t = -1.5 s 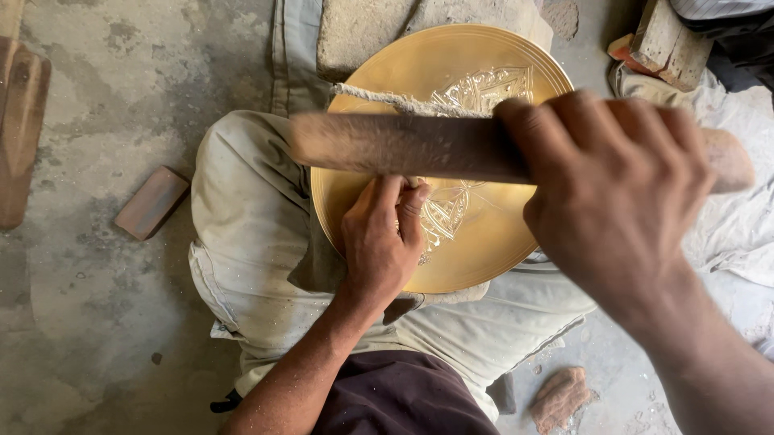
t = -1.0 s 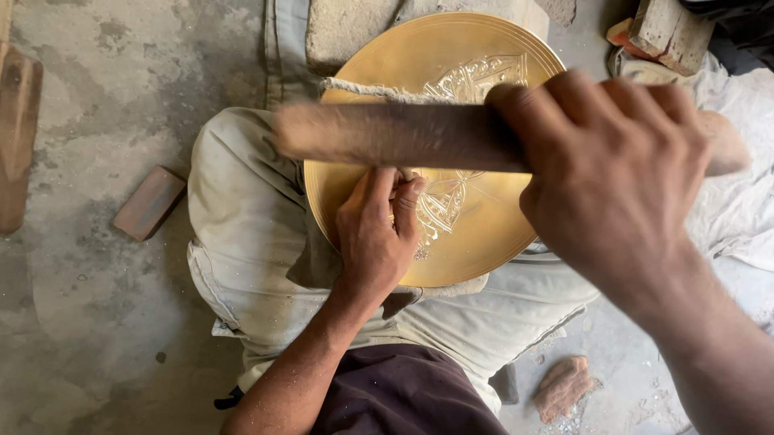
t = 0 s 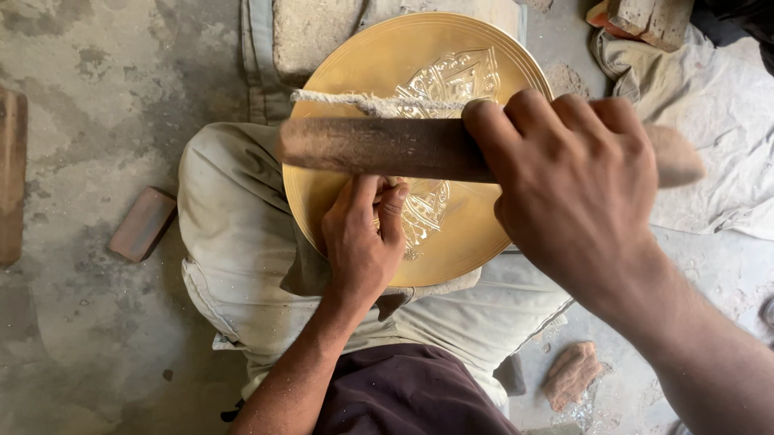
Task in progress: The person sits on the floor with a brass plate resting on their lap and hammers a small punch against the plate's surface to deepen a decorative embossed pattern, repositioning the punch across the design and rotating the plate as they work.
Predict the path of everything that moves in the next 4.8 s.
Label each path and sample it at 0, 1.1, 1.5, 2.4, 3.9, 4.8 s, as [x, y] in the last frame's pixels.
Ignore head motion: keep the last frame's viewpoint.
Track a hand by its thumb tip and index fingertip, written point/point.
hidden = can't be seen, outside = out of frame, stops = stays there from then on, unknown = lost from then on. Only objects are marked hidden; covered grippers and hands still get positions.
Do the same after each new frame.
wooden mallet stick: [490, 150] [606, 265] [611, 234] [544, 162] [527, 181] [517, 179]
small metal punch: [388, 185] [357, 256] [408, 200] [402, 196] [403, 198] [402, 206]
left hand: [405, 182]/[395, 176] [389, 272]/[368, 254] [433, 218]/[413, 206] [427, 210]/[408, 203] stops
right hand: [517, 143]/[492, 109] [563, 284]/[571, 276] [573, 259]/[590, 248] [580, 167]/[560, 125] [558, 180]/[548, 147] [551, 178]/[539, 152]

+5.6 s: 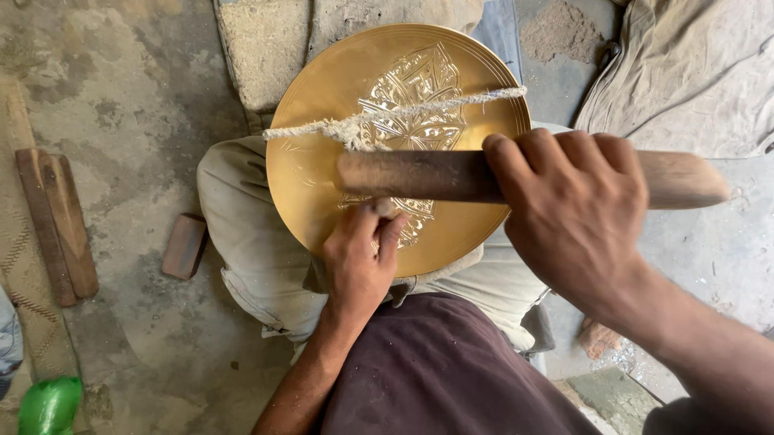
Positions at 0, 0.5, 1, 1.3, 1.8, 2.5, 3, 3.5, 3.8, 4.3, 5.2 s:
wooden mallet stick: [530, 178] [554, 174] [555, 189] [559, 183] [543, 169] [534, 190] [562, 162] [548, 146] [534, 119] [551, 96] [563, 116]
small metal punch: [383, 213] [395, 204] [392, 213] [392, 208] [391, 206] [369, 204] [375, 199] [379, 196] [380, 191] [384, 193] [389, 192]
left hand: [406, 216]/[391, 204] [411, 216]/[401, 193] [410, 217]/[398, 203] [408, 217]/[398, 203] [405, 217]/[395, 203] [393, 210]/[381, 199] [395, 209]/[381, 202] [398, 205]/[384, 192] stops
right hand: [513, 169]/[503, 144] [562, 202]/[567, 147] [555, 184]/[536, 165] [571, 188]/[551, 148] [552, 203]/[556, 161] [551, 214]/[558, 176] [546, 154]/[539, 133] [559, 150]/[534, 117] [540, 170]/[538, 125] [530, 169]/[543, 102] [553, 166]/[552, 124]

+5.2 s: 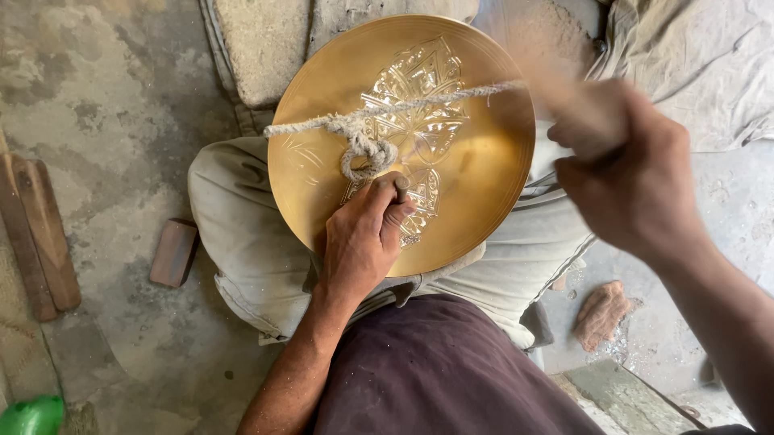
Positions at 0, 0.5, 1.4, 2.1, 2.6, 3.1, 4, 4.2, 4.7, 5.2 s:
wooden mallet stick: [578, 109] [553, 138] [560, 161] [583, 176] [623, 123] [624, 122] [570, 157] [572, 171] [576, 165] [556, 164]
small metal punch: [400, 190] [402, 190] [400, 188] [413, 184] [416, 182] [415, 180] [418, 176] [412, 179] [413, 175] [417, 169]
left hand: [411, 200]/[403, 187] [409, 200]/[403, 185] [408, 199]/[400, 179] [420, 198]/[417, 172] [420, 199]/[413, 175] [421, 197]/[420, 170] [424, 193]/[423, 169] [423, 188]/[417, 168] [421, 184]/[420, 159] [420, 179]/[424, 153]
right hand: [567, 159]/[567, 117] [578, 152]/[557, 117] [577, 167]/[561, 135] [605, 188]/[606, 160] [559, 183]/[567, 160] [559, 178]/[566, 165] [584, 178]/[575, 143] [577, 167]/[562, 150] [577, 158]/[571, 147] [558, 172]/[562, 152]

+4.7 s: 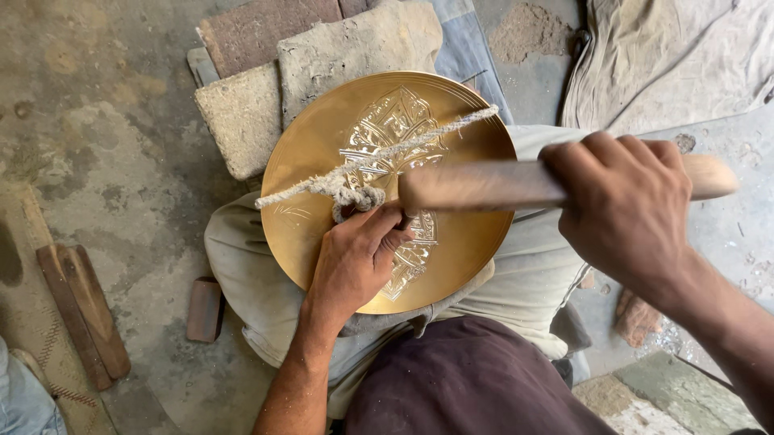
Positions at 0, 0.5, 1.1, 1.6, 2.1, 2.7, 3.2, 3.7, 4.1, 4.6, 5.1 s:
wooden mallet stick: [566, 184] [545, 187] [593, 226] [606, 248] [607, 243] [616, 196] [557, 186] [600, 203] [564, 208] [572, 199] [602, 216]
small metal punch: [404, 221] [407, 215] [269, 326] [320, 383] [344, 368] [405, 234] [417, 230] [455, 228] [448, 225] [442, 225] [456, 229]
left hand: [413, 228]/[408, 205] [411, 224]/[411, 199] [291, 321]/[274, 313] [331, 385]/[323, 367] [364, 367]/[348, 351] [425, 242]/[404, 238] [434, 242]/[417, 222] [435, 239]/[451, 227] [443, 237]/[451, 223] [447, 242]/[440, 222] [430, 233]/[465, 219]
right hand: [565, 177]/[557, 168] [548, 194]/[548, 175] [561, 234]/[578, 228] [575, 258]/[587, 247] [575, 253]/[587, 247] [578, 238]/[605, 204] [573, 182]/[566, 158] [574, 241]/[596, 199] [590, 217]/[585, 191] [579, 217]/[582, 183] [575, 246]/[598, 218]

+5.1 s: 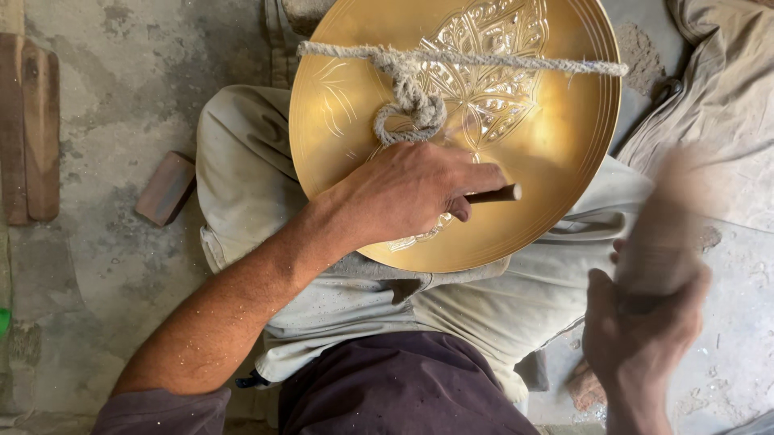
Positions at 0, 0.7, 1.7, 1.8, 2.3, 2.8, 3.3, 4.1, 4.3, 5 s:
wooden mallet stick: [659, 248] [711, 211] [723, 109] [618, 120] [617, 140] [630, 158] [643, 220] [562, 271] [577, 244] [703, 164]
small metal punch: [489, 195] [484, 180] [425, 168] [429, 172] [427, 169] [433, 171] [476, 196] [489, 221] [479, 199] [441, 171]
left hand: [455, 189]/[505, 187] [474, 201]/[479, 176] [451, 184]/[425, 175] [452, 189]/[428, 172] [453, 190]/[425, 185] [456, 191]/[432, 181] [469, 209]/[485, 189] [465, 216]/[502, 213] [463, 206]/[485, 190] [463, 195]/[437, 186]
right hand: [608, 272]/[653, 248] [631, 260]/[681, 220] [659, 179]/[721, 121] [654, 148]/[698, 102] [676, 152]/[685, 76] [668, 173]/[680, 103] [644, 259]/[668, 219] [570, 300]/[610, 273] [593, 270]/[625, 238] [657, 203]/[707, 153]

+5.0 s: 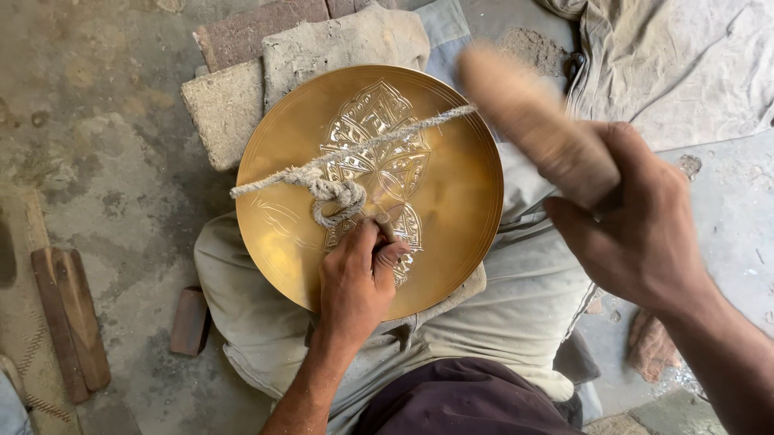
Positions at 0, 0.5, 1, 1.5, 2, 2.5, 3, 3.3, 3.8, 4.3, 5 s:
wooden mallet stick: [566, 151] [566, 190] [565, 174] [549, 204] [569, 200] [581, 211] [604, 227] [602, 187] [507, 103] [546, 154] [590, 221]
small metal punch: [386, 230] [404, 230] [399, 232] [407, 233] [403, 232] [393, 235] [303, 271] [349, 221] [352, 223] [375, 214] [427, 220]
left hand: [409, 242]/[389, 241] [416, 245]/[404, 226] [416, 243]/[398, 233] [415, 248]/[407, 229] [416, 245]/[399, 237] [408, 244]/[394, 238] [334, 274]/[305, 255] [372, 221]/[345, 209] [373, 225]/[351, 221] [393, 227]/[372, 210] [399, 228]/[432, 208]
right hand: [550, 192]/[565, 142] [579, 213]/[557, 172] [569, 207]/[574, 163] [567, 210]/[559, 176] [560, 195]/[558, 176] [589, 199]/[570, 181] [572, 239]/[589, 231] [569, 212]/[590, 194] [488, 83]/[451, 67] [544, 141]/[531, 124] [571, 230]/[576, 192]

